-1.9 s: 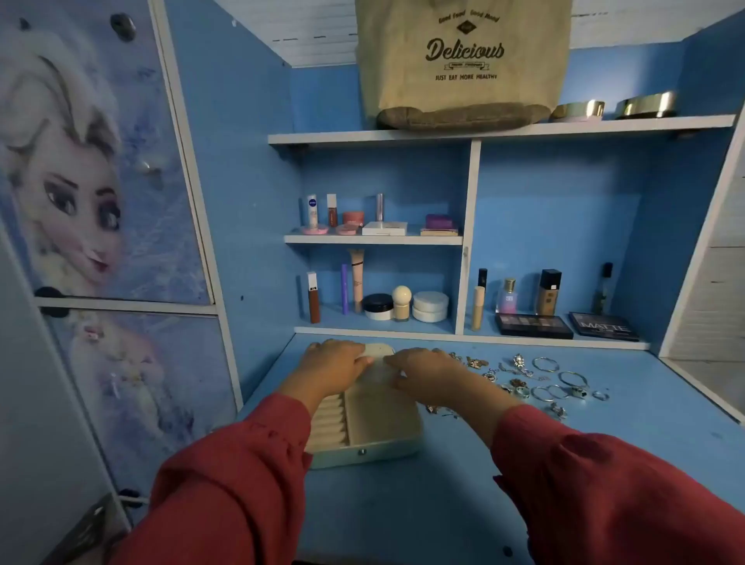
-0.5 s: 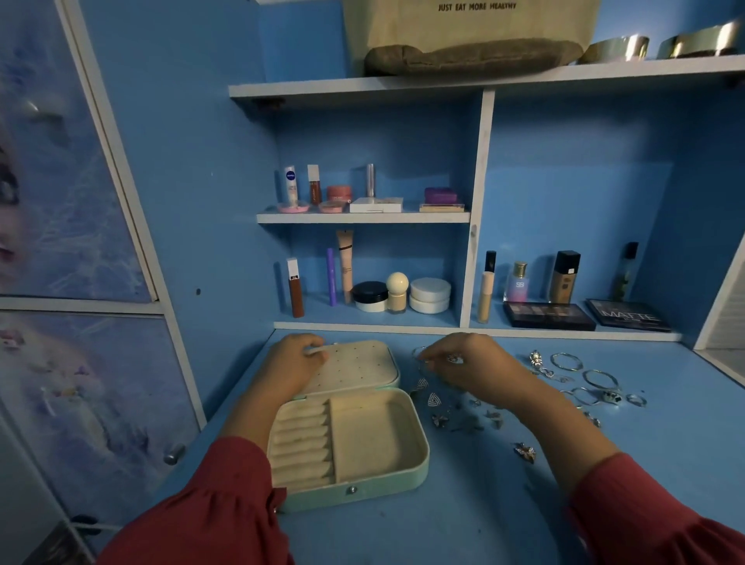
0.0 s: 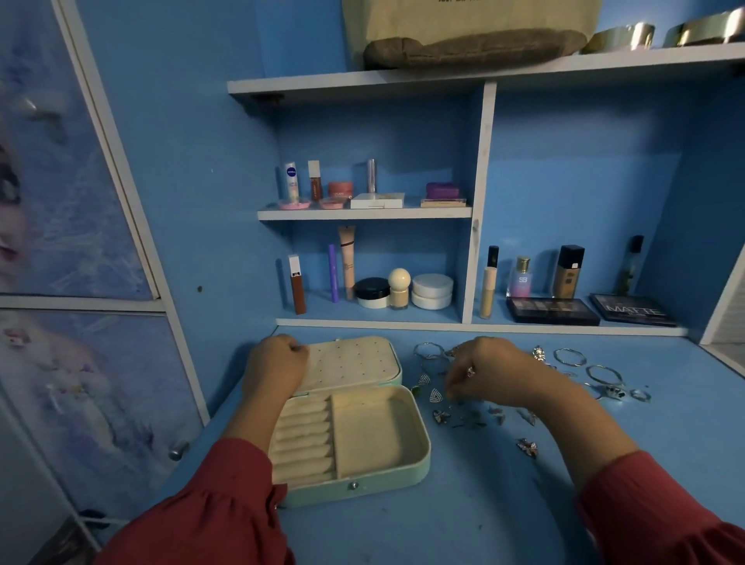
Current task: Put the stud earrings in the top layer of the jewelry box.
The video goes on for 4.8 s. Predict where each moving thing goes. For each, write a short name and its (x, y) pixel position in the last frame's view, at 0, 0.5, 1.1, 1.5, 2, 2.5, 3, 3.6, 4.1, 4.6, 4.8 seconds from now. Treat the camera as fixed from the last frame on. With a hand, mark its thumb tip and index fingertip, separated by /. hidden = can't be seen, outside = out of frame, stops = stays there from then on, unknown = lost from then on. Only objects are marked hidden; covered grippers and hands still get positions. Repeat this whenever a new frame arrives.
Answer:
mint green jewelry box: (348, 422) (346, 419) (349, 422) (344, 423) (343, 422) (343, 418) (342, 418) (343, 419) (348, 414) (351, 400) (358, 393)
left hand: (296, 347)/(300, 357) (291, 339)/(300, 333) (278, 334)/(297, 325) (278, 327)/(293, 320) (279, 326)/(292, 322) (277, 325)/(288, 319) (275, 326)/(287, 323) (274, 322)/(285, 328) (282, 332)/(288, 332) (275, 309)/(284, 326) (285, 332)/(292, 335)
right hand: (443, 392)/(439, 386) (445, 390)/(449, 393) (354, 345)/(345, 348) (309, 325)/(304, 325) (300, 320)/(299, 320) (296, 317)/(300, 298) (299, 314)/(302, 300) (302, 326)/(298, 304) (393, 377)/(409, 374) (403, 366)/(407, 368) (406, 359)/(407, 365)

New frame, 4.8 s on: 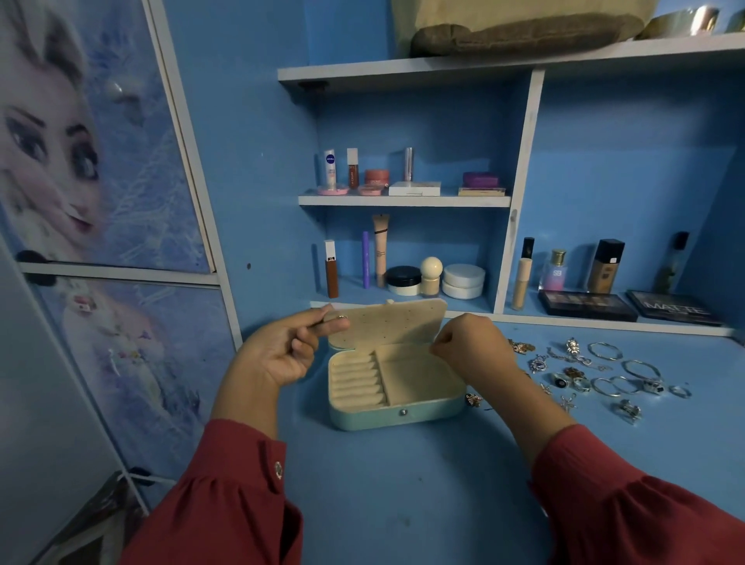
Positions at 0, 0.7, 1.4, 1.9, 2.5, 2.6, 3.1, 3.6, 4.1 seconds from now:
mint green jewelry box: (392, 373) (395, 380) (396, 380) (396, 379) (380, 388) (379, 389) (375, 391) stops
left hand: (326, 311)/(333, 314) (349, 376)/(358, 371) (345, 381)/(356, 375) (347, 375)/(352, 365) (346, 372)/(337, 359) (348, 372)/(337, 359) (343, 371)/(337, 359) (342, 368)/(343, 358) (344, 368)/(345, 360)
right hand: (439, 344)/(439, 350) (482, 368)/(478, 373) (489, 387)/(490, 392) (479, 336)/(470, 346) (355, 358)/(350, 363) (359, 357)/(352, 361) (353, 360)/(351, 358) (352, 361)/(344, 356) (366, 361)/(346, 355)

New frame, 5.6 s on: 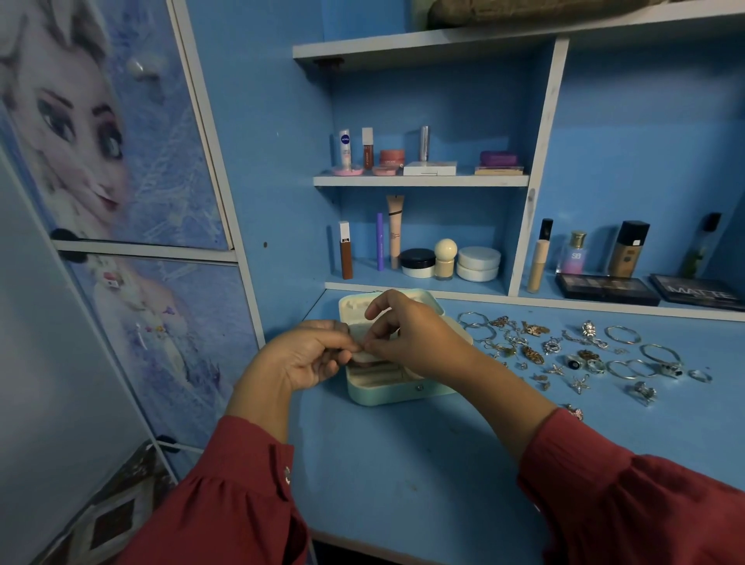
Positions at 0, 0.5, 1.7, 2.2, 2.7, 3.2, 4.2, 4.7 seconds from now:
right hand: (365, 339)/(368, 318) (371, 329)/(375, 312) (360, 335)/(362, 340) stops

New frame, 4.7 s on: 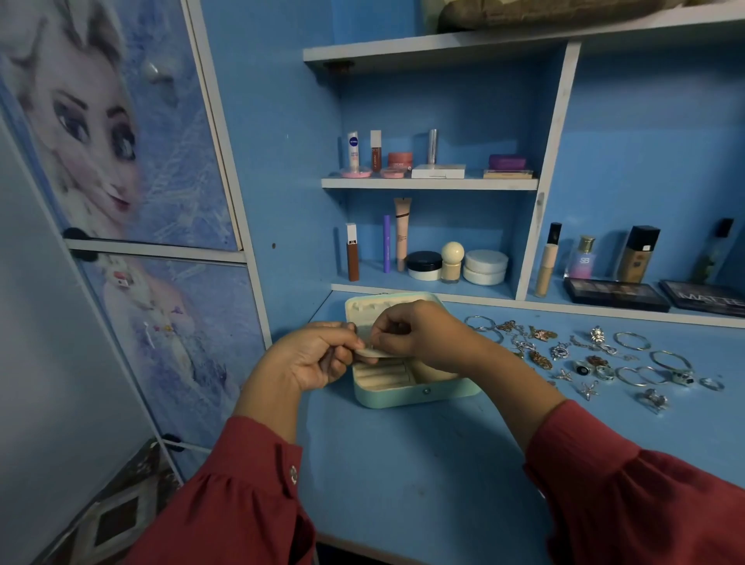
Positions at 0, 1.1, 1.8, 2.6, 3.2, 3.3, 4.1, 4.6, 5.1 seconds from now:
mint green jewelry box: (400, 368) (415, 352) (409, 344) (409, 345) (395, 349) stops
left hand: (362, 350)/(349, 331) (365, 304)/(366, 296) (354, 272)/(357, 273) (354, 291)/(355, 281) (361, 276)/(361, 272) (361, 275)/(363, 271) (347, 290)/(354, 280) stops
right hand: (370, 338)/(372, 343) (482, 294)/(478, 302) (501, 346)/(500, 352) (480, 310)/(471, 312) (369, 292)/(366, 292) (365, 288)/(361, 288) stops

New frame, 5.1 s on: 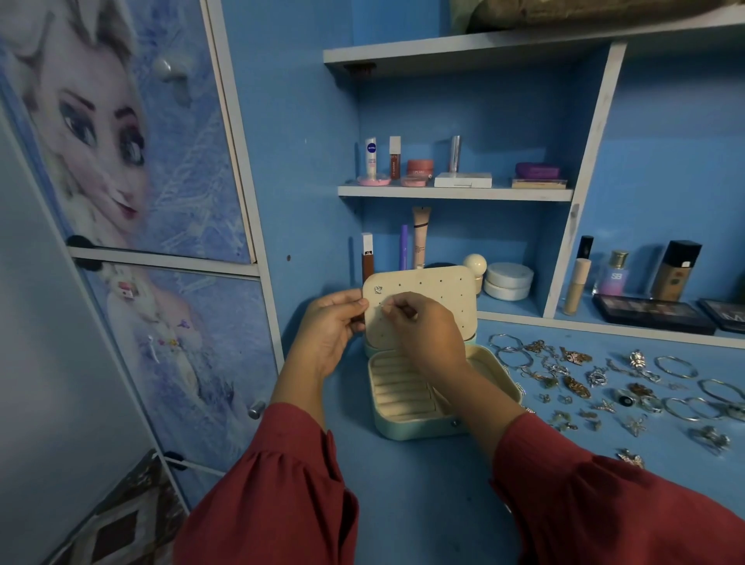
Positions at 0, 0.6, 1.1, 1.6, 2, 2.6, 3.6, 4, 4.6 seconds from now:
mint green jewelry box: (416, 372) (415, 373) (416, 373) (426, 372) (437, 375) (440, 382) (437, 382) (431, 384) (423, 389)
small silver stud earring: (382, 306) (383, 305) (382, 310) (383, 314) (385, 328) hidden hidden hidden hidden
left hand: (365, 305)/(371, 294) (365, 307)/(370, 297) (357, 312)/(371, 304) (357, 314)/(366, 316) (361, 328)/(369, 328) (381, 359)/(390, 357) (379, 367)/(382, 357) stops
right hand: (388, 302)/(382, 306) (388, 300)/(393, 304) (390, 301)/(396, 306) (413, 331)/(420, 334) (520, 347)/(517, 348) (560, 402)/(556, 403) (553, 386)/(559, 393) (452, 349)/(448, 354) (394, 347)/(385, 351)

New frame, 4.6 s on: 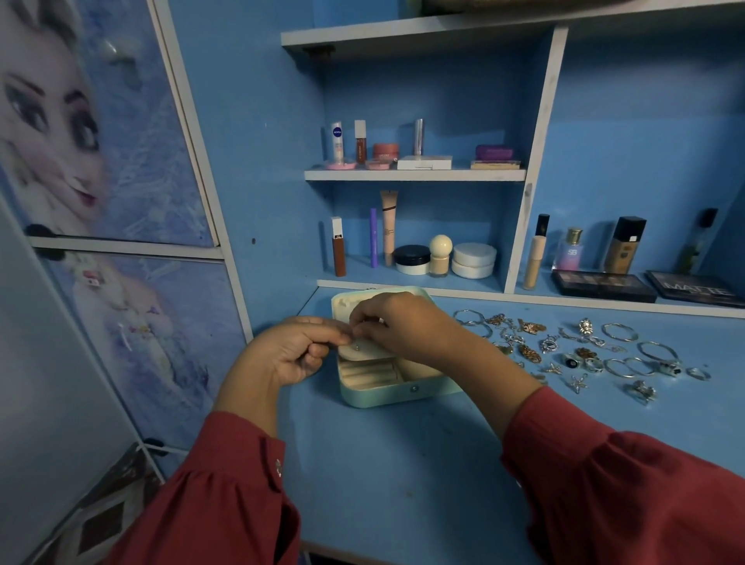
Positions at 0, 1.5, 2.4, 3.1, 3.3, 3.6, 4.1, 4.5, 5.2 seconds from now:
mint green jewelry box: (388, 361) (387, 364) (387, 363) (400, 352) (401, 350) (399, 343) (398, 341) (396, 341) (381, 346)
left hand: (346, 346)/(351, 335) (345, 347)/(350, 335) (345, 347)/(352, 335) (343, 319)/(355, 321) (334, 308)/(346, 307) (339, 303)/(346, 299) stops
right hand: (358, 322)/(351, 327) (354, 329)/(351, 332) (354, 327)/(356, 331) (453, 304)/(450, 306) (480, 322)/(481, 329) (500, 348)/(496, 353) (497, 346)/(498, 352) (420, 320)/(418, 315) (351, 297)/(348, 292)

